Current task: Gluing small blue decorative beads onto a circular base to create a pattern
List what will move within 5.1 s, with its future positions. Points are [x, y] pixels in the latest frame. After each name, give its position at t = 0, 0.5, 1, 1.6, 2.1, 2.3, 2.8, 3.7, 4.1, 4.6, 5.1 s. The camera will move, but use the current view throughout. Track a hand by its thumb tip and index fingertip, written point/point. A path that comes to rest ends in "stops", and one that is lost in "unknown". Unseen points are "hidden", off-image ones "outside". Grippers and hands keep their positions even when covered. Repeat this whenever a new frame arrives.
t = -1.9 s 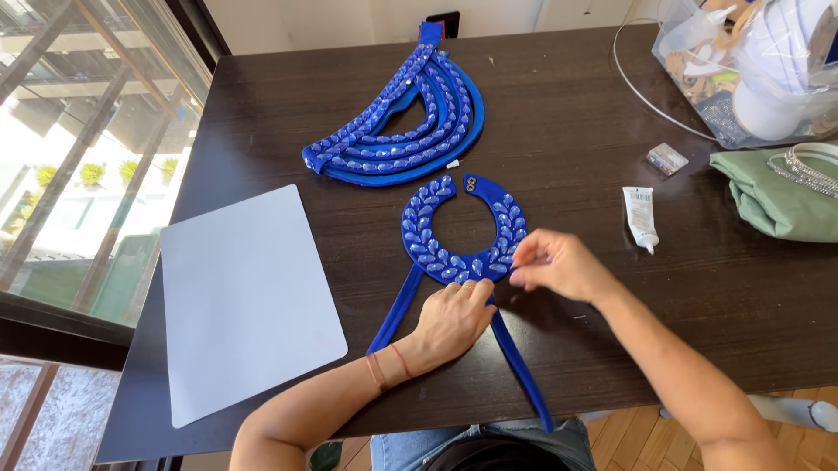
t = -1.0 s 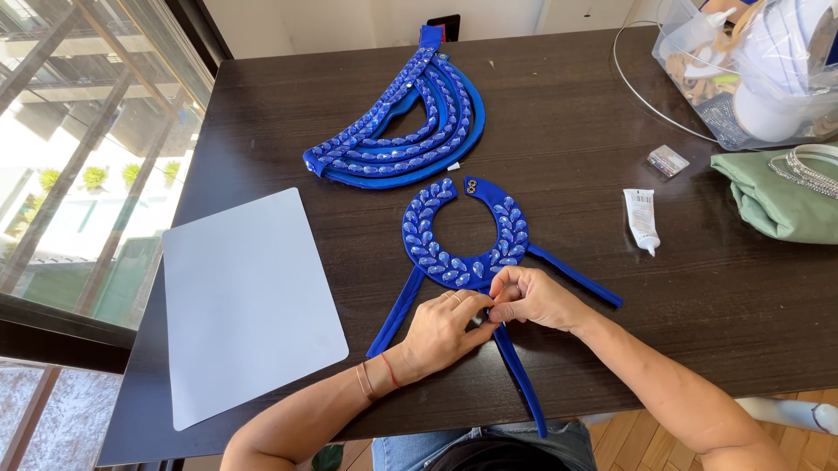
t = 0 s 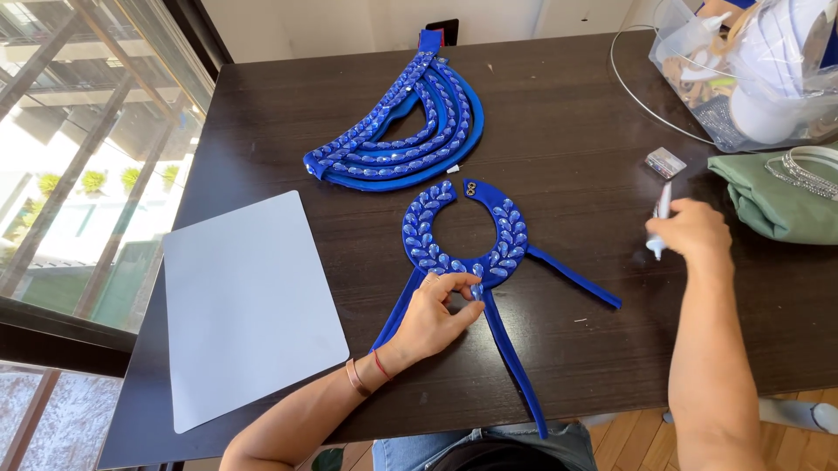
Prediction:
white glue tube with red label: [661, 220] [554, 241] [555, 242] [549, 244] [576, 230] [573, 239] [557, 246] [559, 246] [561, 245] [577, 230] [556, 180]
small blue teardrop bead: [477, 292] [512, 267] [499, 263] [500, 265] [497, 261] [500, 265] [501, 266] [501, 266] [500, 266] [497, 263] [508, 286]
left hand: [479, 306]/[480, 283] [519, 282]/[511, 256] [504, 275]/[494, 252] [503, 277]/[496, 254] [509, 273]/[497, 247] [512, 277]/[499, 251] [513, 279]/[499, 254] [512, 281]/[501, 254] [511, 279]/[499, 252] [509, 277]/[497, 249] [517, 298]/[514, 276]
right hand: [653, 228]/[656, 223] [562, 235]/[544, 232] [559, 239]/[543, 240] [547, 249]/[536, 243] [640, 189]/[587, 217] [641, 205]/[581, 239] [622, 208]/[565, 247] [628, 207]/[570, 248] [629, 206]/[570, 246] [641, 193]/[591, 226] [560, 165]/[571, 162]

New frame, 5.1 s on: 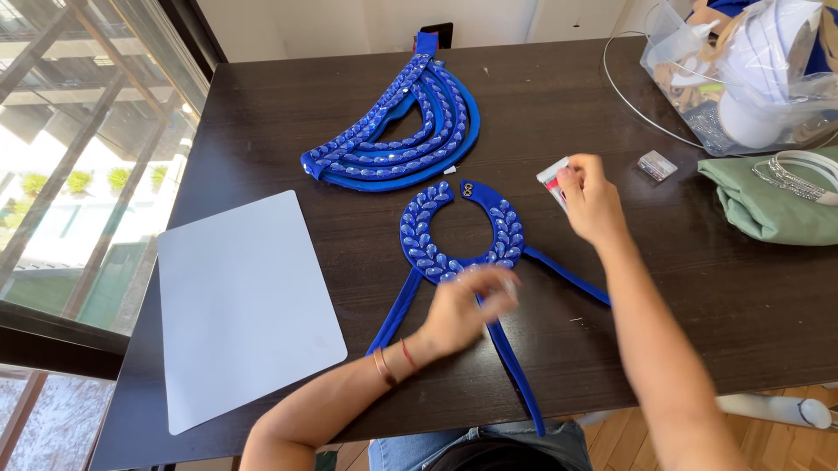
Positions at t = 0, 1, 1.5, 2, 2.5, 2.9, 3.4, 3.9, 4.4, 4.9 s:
white glue tube with red label: [558, 182] [620, 216] stops
small blue teardrop bead: [511, 287] hidden hidden [526, 204] hidden hidden hidden hidden hidden hidden
left hand: [519, 299]/[516, 277] [496, 266]/[500, 246] [502, 241]/[500, 227] [529, 218]/[531, 193] [505, 202]/[496, 198] [506, 193]/[502, 195] [500, 203]/[496, 196] [503, 204]/[496, 195] [495, 209]/[491, 202] [493, 215]/[490, 207]
right hand: [561, 168]/[571, 165] [498, 262]/[491, 218] [505, 243]/[504, 202] [531, 201]/[516, 167] [510, 201]/[521, 188] [505, 194]/[512, 190] [503, 205]/[508, 194] [502, 210]/[504, 194] [521, 212]/[517, 195] [514, 212]/[503, 202]

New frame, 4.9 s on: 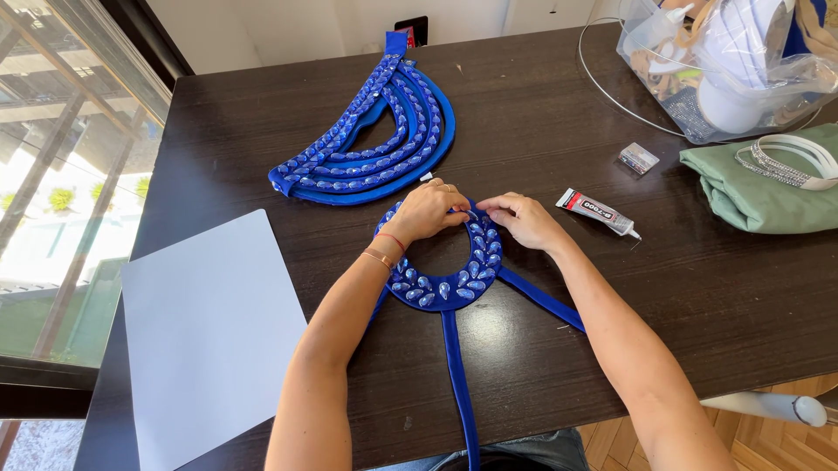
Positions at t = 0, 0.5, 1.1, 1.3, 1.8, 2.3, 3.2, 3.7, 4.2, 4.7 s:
left hand: [469, 218]/[465, 210] [469, 221]/[467, 212] [456, 215]/[458, 200] [437, 203]/[442, 192] [431, 270]/[414, 221] [450, 255]/[434, 207] [447, 237]/[430, 196] [433, 273]/[415, 229] [448, 319]/[433, 260] [453, 345]/[448, 278]
right hand: [490, 214]/[478, 204] [490, 216]/[477, 207] [488, 219]/[473, 215] [489, 216]/[475, 209] [464, 238]/[471, 201] [438, 277]/[464, 222] [448, 279]/[468, 217] [440, 292]/[462, 232] [463, 329]/[462, 250] [463, 355]/[456, 264]

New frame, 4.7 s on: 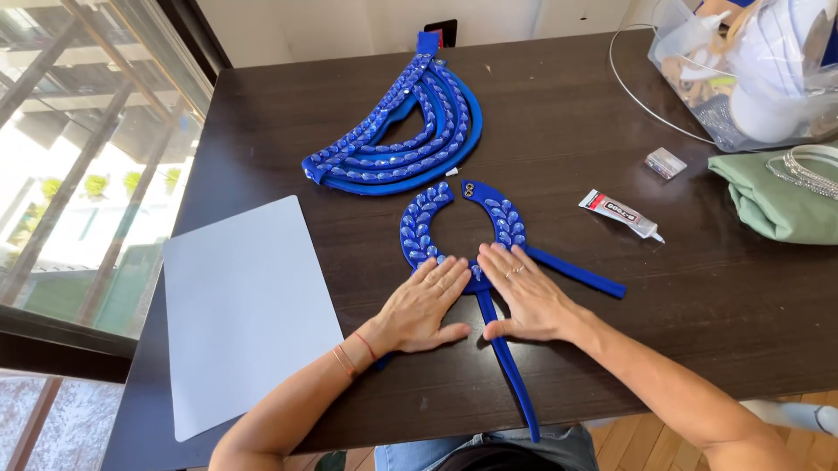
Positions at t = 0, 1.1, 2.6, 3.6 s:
left hand: [472, 335]/[470, 270] [466, 330]/[448, 265] [476, 220]/[451, 186] [456, 284]/[434, 237]
right hand: [481, 346]/[478, 257] [477, 341]/[479, 256] [463, 254]/[484, 201] [482, 299]/[491, 229]

